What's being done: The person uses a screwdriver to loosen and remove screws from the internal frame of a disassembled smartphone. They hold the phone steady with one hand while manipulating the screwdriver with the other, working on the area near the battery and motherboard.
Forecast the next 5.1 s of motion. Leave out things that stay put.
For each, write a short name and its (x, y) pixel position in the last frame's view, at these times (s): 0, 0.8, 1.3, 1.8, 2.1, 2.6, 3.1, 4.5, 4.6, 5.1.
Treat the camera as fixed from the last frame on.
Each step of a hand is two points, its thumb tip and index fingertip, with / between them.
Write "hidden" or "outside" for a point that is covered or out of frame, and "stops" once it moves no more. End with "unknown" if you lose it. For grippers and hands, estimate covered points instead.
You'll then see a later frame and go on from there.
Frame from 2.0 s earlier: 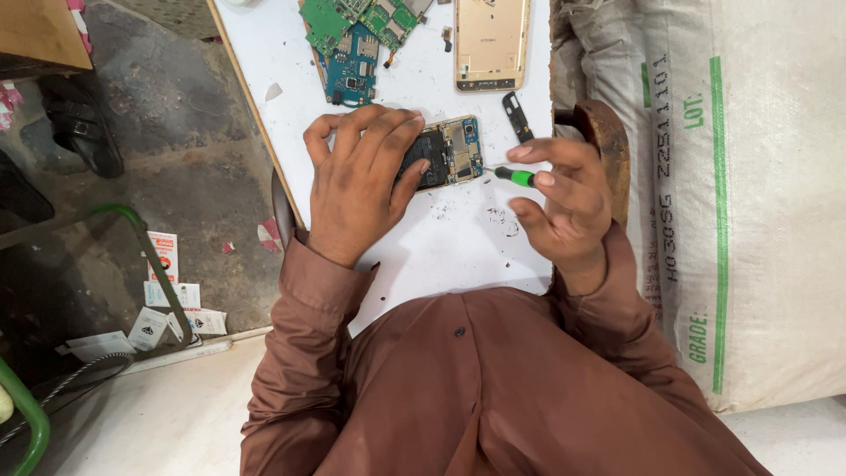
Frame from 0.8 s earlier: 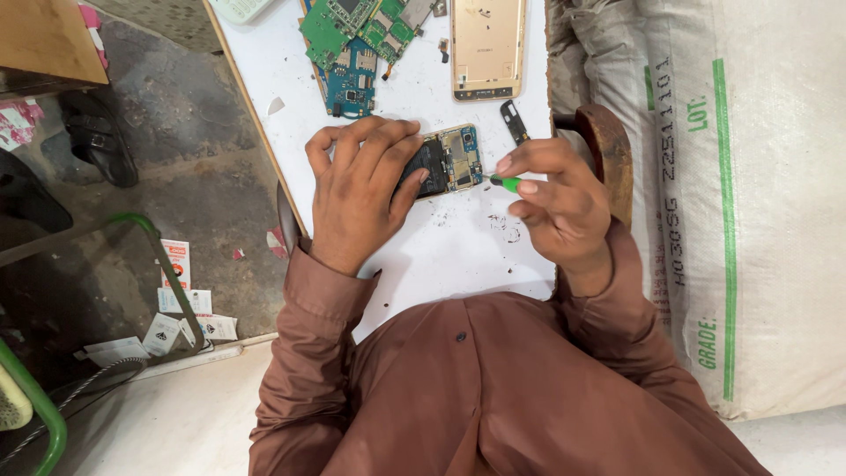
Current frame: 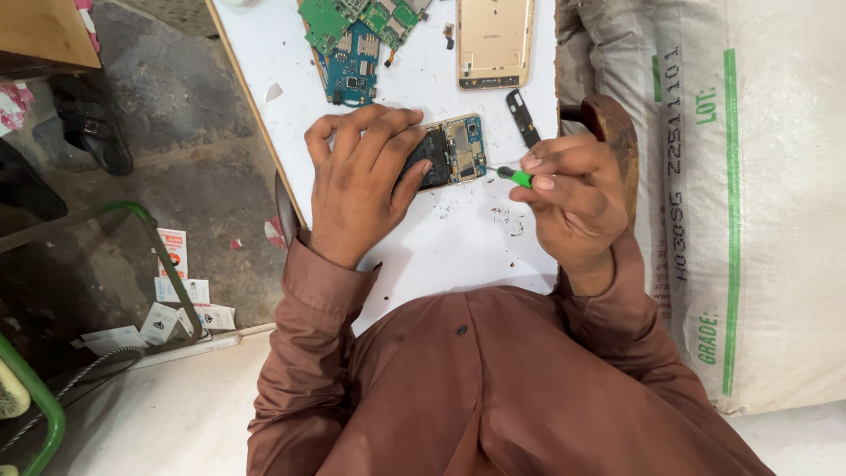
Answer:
green and black screwdriver: (521, 178) (522, 174) (516, 176) (513, 176) (515, 177) (512, 182) (515, 178) (518, 174) (514, 179) (550, 161)
left hand: (425, 165)/(419, 133) (426, 165)/(420, 132) (415, 157)/(412, 119) (340, 144)/(343, 146) (302, 149)/(315, 169) (296, 145)/(311, 152) (301, 145)/(317, 159) (312, 142)/(325, 159) (314, 142)/(326, 159) (390, 154)/(369, 152)
right hand: (507, 189)/(534, 175) (507, 203)/(538, 167) (502, 200)/(530, 177) (504, 207)/(524, 180) (514, 178)/(528, 172) (495, 197)/(521, 184) (505, 180)/(526, 173) (507, 206)/(531, 178) (503, 194)/(525, 179) (558, 170)/(593, 136)

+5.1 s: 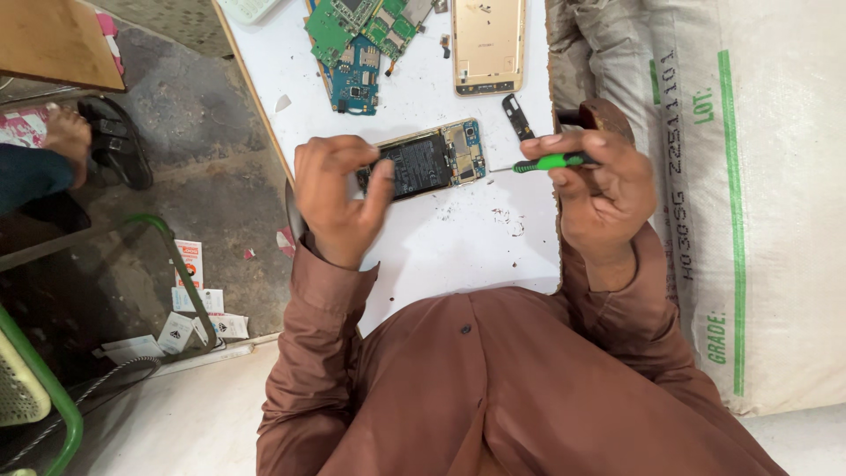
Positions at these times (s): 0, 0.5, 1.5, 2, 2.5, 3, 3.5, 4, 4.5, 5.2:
green and black screwdriver: (547, 161) (563, 162) (523, 196) (510, 194) (524, 188) (545, 169) (536, 159) (539, 155) stops
left hand: (393, 159)/(373, 158) (483, 194)/(471, 171) (459, 85)/(467, 75) (451, 87)/(471, 69) (326, 166)/(313, 145) (332, 175)/(302, 147) (336, 157)/(304, 128) (339, 153)/(310, 122) (339, 151)/(307, 120) (339, 150)/(306, 117)
right hand: (556, 170)/(588, 136) (576, 167)/(628, 121) (531, 196)/(557, 160) (517, 196)/(539, 162) (536, 189)/(563, 152) (556, 165)/(589, 131) (548, 147)/(550, 126) (558, 136)/(558, 115) (562, 134)/(563, 113) (561, 136)/(565, 118)

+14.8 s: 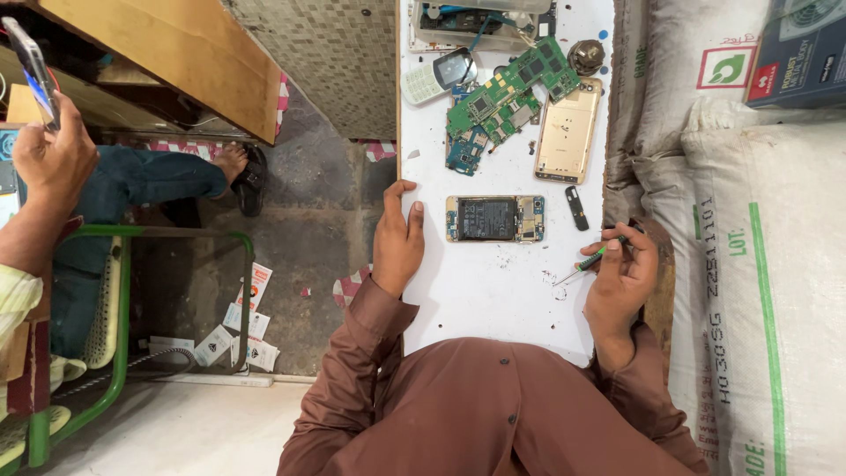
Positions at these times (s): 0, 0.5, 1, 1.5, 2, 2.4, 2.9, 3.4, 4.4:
green and black screwdriver: (596, 257) (596, 255) (599, 258) (596, 251) (585, 261) (574, 258) stops
left hand: (419, 199)/(407, 181) (412, 206)/(400, 188) (414, 214)/(399, 194) (472, 265)/(453, 213) (481, 259)/(468, 207) (480, 259)/(470, 213) (479, 254)/(464, 205) stops
right hand: (610, 242)/(617, 228) (610, 248)/(619, 232) (604, 257)/(618, 240) (585, 255)/(671, 242) (569, 263)/(627, 242) (580, 263)/(603, 263) (597, 257)/(604, 263) (594, 256)/(590, 263) (595, 261)/(591, 266)

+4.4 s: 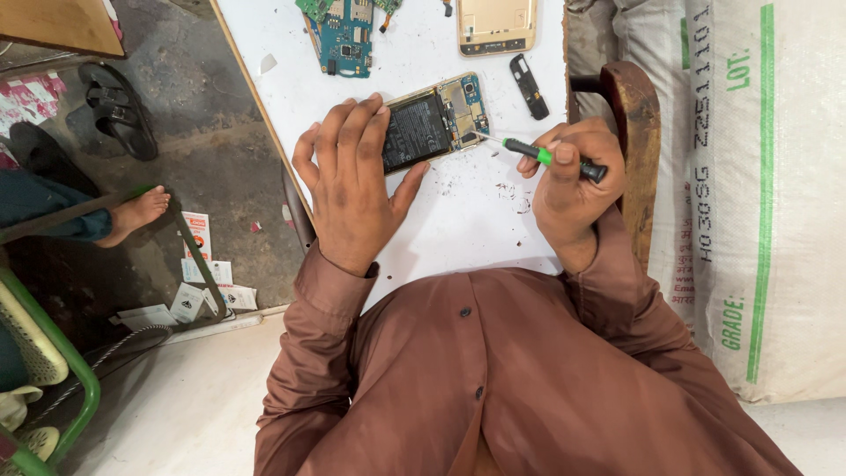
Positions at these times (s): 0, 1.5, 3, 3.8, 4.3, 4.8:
green and black screwdriver: (541, 155) (535, 145) (539, 156) (530, 195) stops
left hand: (423, 165)/(382, 109) (424, 167)/(388, 114) (378, 152)/(363, 122) (402, 152)/(380, 116) stops
right hand: (562, 152)/(558, 152) (539, 153)/(541, 130) (560, 177)/(522, 138) (513, 190)/(517, 179) (511, 191)/(513, 179) (516, 186)/(519, 176)

